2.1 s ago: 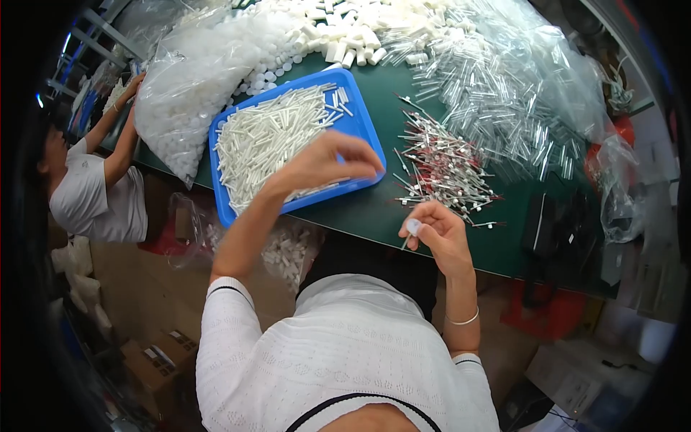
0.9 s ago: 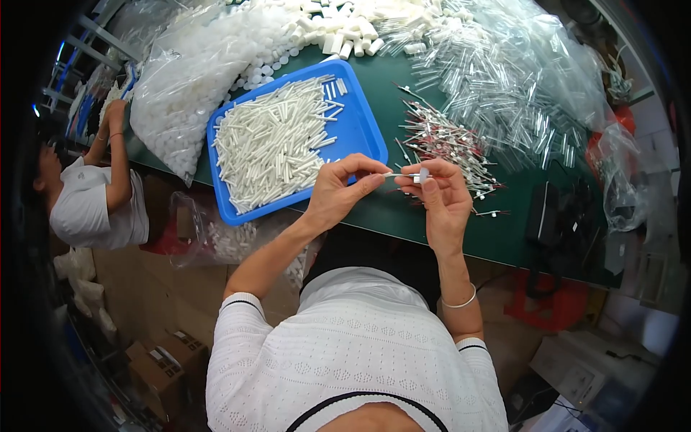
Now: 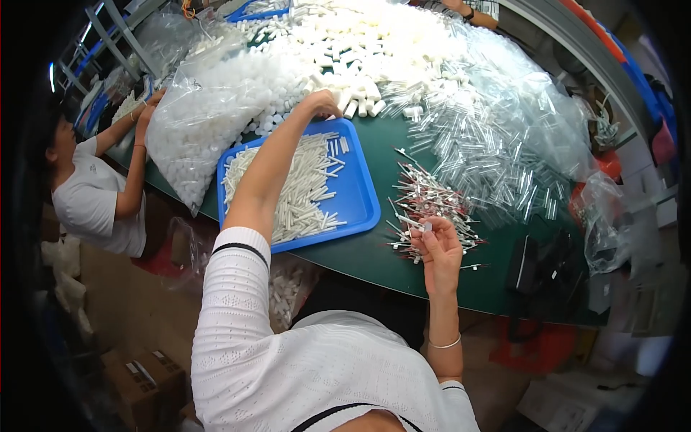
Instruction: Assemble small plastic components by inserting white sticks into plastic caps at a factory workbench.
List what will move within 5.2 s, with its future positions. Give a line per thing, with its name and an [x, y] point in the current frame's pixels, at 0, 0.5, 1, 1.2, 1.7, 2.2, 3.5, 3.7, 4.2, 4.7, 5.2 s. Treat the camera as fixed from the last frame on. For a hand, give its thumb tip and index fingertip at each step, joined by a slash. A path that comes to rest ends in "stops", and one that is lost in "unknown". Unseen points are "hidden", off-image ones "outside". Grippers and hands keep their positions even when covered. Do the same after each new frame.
round translucent plastic cap: [428, 227] [421, 225] [405, 245] [403, 247] hidden hidden [396, 279] [390, 282] [383, 284] [384, 288] hidden
thin white stick sleeve: [408, 221] [402, 225] [386, 248] hidden hidden hidden hidden hidden hidden hidden hidden
white foam cylinder: hidden [387, 219] [385, 243] [383, 246] [399, 237] [404, 234] [386, 277] [384, 281] [374, 283] [371, 298] hidden
clear plastic tube: hidden hidden hidden hidden hidden hidden [381, 276] [382, 281] [373, 282] [369, 299] hidden
left hand: [342, 118]/[327, 117] [387, 225]/[386, 208] [368, 246]/[379, 234] [371, 253]/[378, 238] [418, 150]/[412, 144] [416, 146]/[412, 139] [385, 274]/[384, 280] [384, 279]/[378, 280] [375, 291]/[374, 278] [377, 285]/[373, 314] [279, 300]/[277, 283]
right hand: [427, 231]/[429, 220] [427, 227]/[418, 217] [411, 243]/[403, 238] [401, 249]/[401, 241] [408, 246]/[411, 235] [414, 245]/[417, 233] [399, 281]/[401, 276] [393, 285]/[394, 282] [386, 289]/[385, 277] [383, 292]/[385, 290] [482, 271]/[483, 266]

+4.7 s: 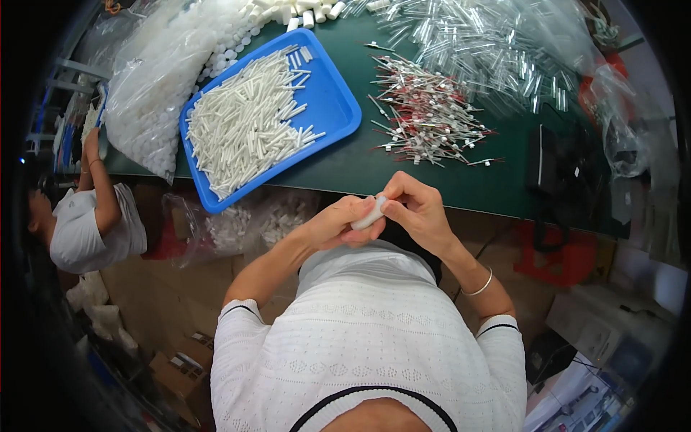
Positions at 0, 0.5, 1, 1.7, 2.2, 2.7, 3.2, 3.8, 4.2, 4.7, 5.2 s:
round translucent plastic cap: hidden hidden hidden [348, 142] [351, 158] [361, 169] [366, 179] [407, 149] [408, 121] [399, 130] [379, 153]
metal pin with red wire: [485, 162] [491, 171] [505, 163] [382, 157] [381, 173] [371, 169] [368, 179] [388, 159] [384, 124] [377, 134] [369, 154]
thin white stick sleeve: hidden hidden hidden hidden hidden hidden hidden hidden [366, 140] [364, 145] [368, 156]
left hand: [371, 200]/[375, 236] [283, 242]/[277, 226] [248, 47]/[244, 48] [337, 140]/[353, 127] [340, 158]/[353, 144] [355, 175]/[362, 156] [365, 187]/[367, 168] [312, 78]/[309, 76] [360, 146]/[367, 136] [359, 150]/[362, 142] [363, 161]/[369, 145]
right hand: [380, 207]/[383, 203] [493, 168]/[494, 162] [510, 163]/[510, 161] [392, 163]/[394, 166] [384, 176]/[391, 179] [372, 178]/[377, 176] [368, 177]/[358, 171] [406, 149]/[400, 138] [417, 124]/[408, 109] [404, 135]/[397, 119] [375, 154]/[378, 153]

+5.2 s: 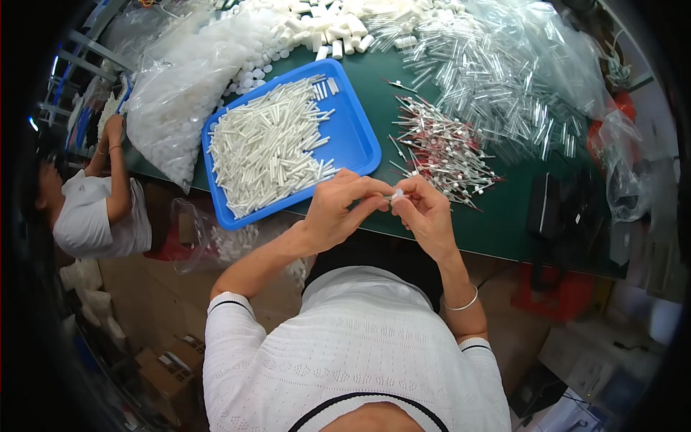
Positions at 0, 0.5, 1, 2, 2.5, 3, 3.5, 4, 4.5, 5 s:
round translucent plastic cap: [397, 197] [432, 184] [420, 176] [409, 191] [414, 201] [419, 212] [424, 222] [394, 234] stops
metal pin with red wire: [390, 200] [420, 186] [408, 179] hidden hidden hidden hidden hidden hidden hidden
thin white stick sleeve: [387, 199] [406, 185] [395, 179] hidden hidden hidden hidden hidden hidden hidden
white foam cylinder: hidden hidden [390, 178] [387, 193] [415, 185] [426, 195] [403, 222] [387, 233] stops
clear plastic tube: hidden hidden hidden hidden hidden [400, 196] [390, 222] [385, 233] stops
left hand: [382, 202]/[390, 189] [325, 59]/[312, 56] [390, 188]/[387, 169] [377, 202]/[379, 183] [427, 85]/[416, 78] [406, 202]/[420, 186] [391, 231]/[399, 219] [388, 231]/[382, 231] [388, 242]/[386, 226] [388, 243]/[388, 225]
right hand: [394, 198]/[396, 196] [431, 191]/[431, 169] [428, 178]/[416, 165] [403, 198]/[404, 184] [426, 194]/[425, 179] [434, 204]/[434, 187] [413, 235]/[415, 211] [400, 237]/[392, 222] [396, 239]/[391, 226] [395, 241]/[392, 227]

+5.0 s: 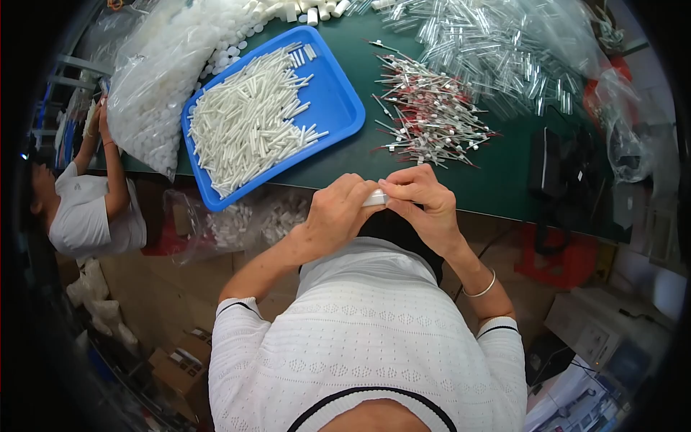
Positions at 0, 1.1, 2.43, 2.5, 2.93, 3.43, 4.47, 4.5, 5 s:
round translucent plastic cap: [383, 197] [339, 196] hidden hidden hidden hidden hidden hidden hidden
white foam cylinder: [374, 198] [341, 214] hidden hidden hidden hidden hidden hidden hidden
clear plastic tube: [373, 199] [342, 216] hidden hidden hidden hidden hidden hidden hidden
round translucent plastic cap: hidden hidden hidden hidden hidden [371, 158] [364, 174] [365, 175] [380, 177]
metal pin with red wire: hidden hidden [406, 141] [409, 142] [412, 149] [380, 153] [374, 177] [374, 178] [380, 192]
left hand: [380, 206]/[378, 186] [325, 196]/[352, 206] [336, 123]/[338, 124] [314, 68]/[314, 69] [303, 20]/[301, 18] [359, 158]/[373, 148] [359, 179]/[363, 164] [360, 182]/[364, 166] [351, 127]/[357, 118]
right hand: [388, 203]/[383, 187] [347, 233]/[338, 193] [407, 141]/[397, 144] [408, 145]/[399, 147] [418, 151]/[407, 154] [381, 158]/[370, 166] [370, 181]/[373, 179] [370, 181]/[372, 179] [381, 174]/[370, 169]

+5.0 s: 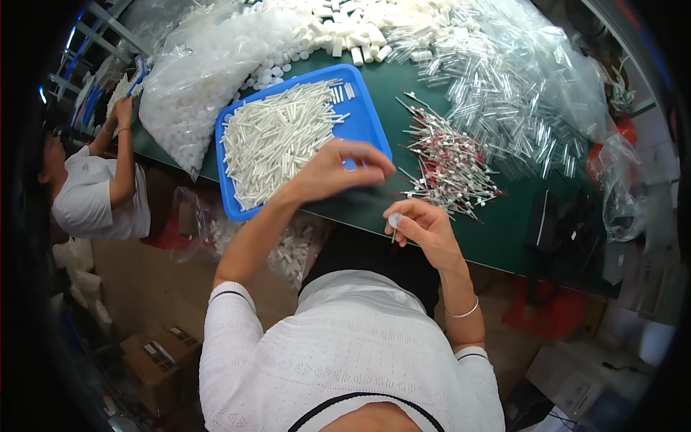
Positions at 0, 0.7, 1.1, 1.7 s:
round translucent plastic cap: [395, 220] [411, 209] [437, 183] [425, 187]
metal pin with red wire: [393, 233] [398, 220] [419, 188] [408, 190]
thin white stick sleeve: hidden hidden [377, 148] [389, 191]
left hand: [376, 171]/[383, 163] [342, 93]/[343, 93] [371, 150]/[372, 142] [382, 197]/[386, 189]
right hand: [397, 217]/[387, 212] [415, 207]/[403, 199] [443, 184]/[432, 170] [428, 190]/[420, 174]

